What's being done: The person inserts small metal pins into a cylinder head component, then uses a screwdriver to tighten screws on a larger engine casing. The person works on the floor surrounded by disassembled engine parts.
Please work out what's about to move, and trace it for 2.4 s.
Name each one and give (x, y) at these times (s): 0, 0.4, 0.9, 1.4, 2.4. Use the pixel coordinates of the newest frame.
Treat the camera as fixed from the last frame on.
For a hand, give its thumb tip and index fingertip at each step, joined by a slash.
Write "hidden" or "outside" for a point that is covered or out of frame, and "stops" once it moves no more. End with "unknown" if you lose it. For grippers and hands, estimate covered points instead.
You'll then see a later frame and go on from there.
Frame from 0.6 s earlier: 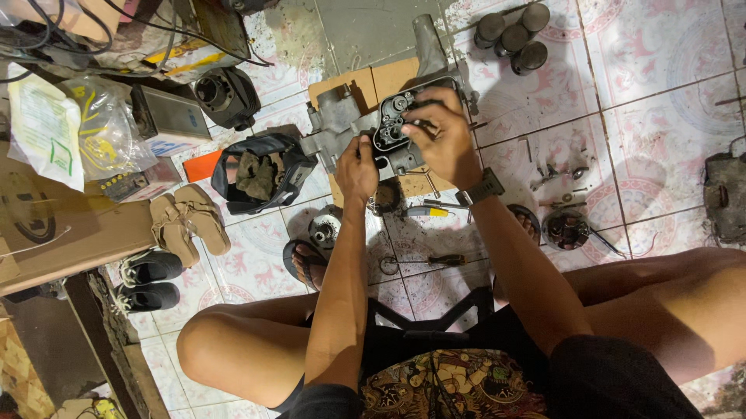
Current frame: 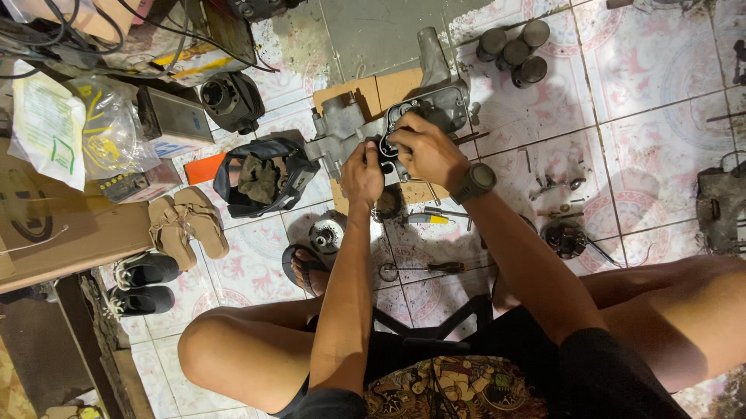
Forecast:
right hand: (403, 148)/(394, 146) (398, 150)/(396, 152) (390, 150)/(390, 154) (393, 144)/(393, 140) (469, 210)/(470, 219)

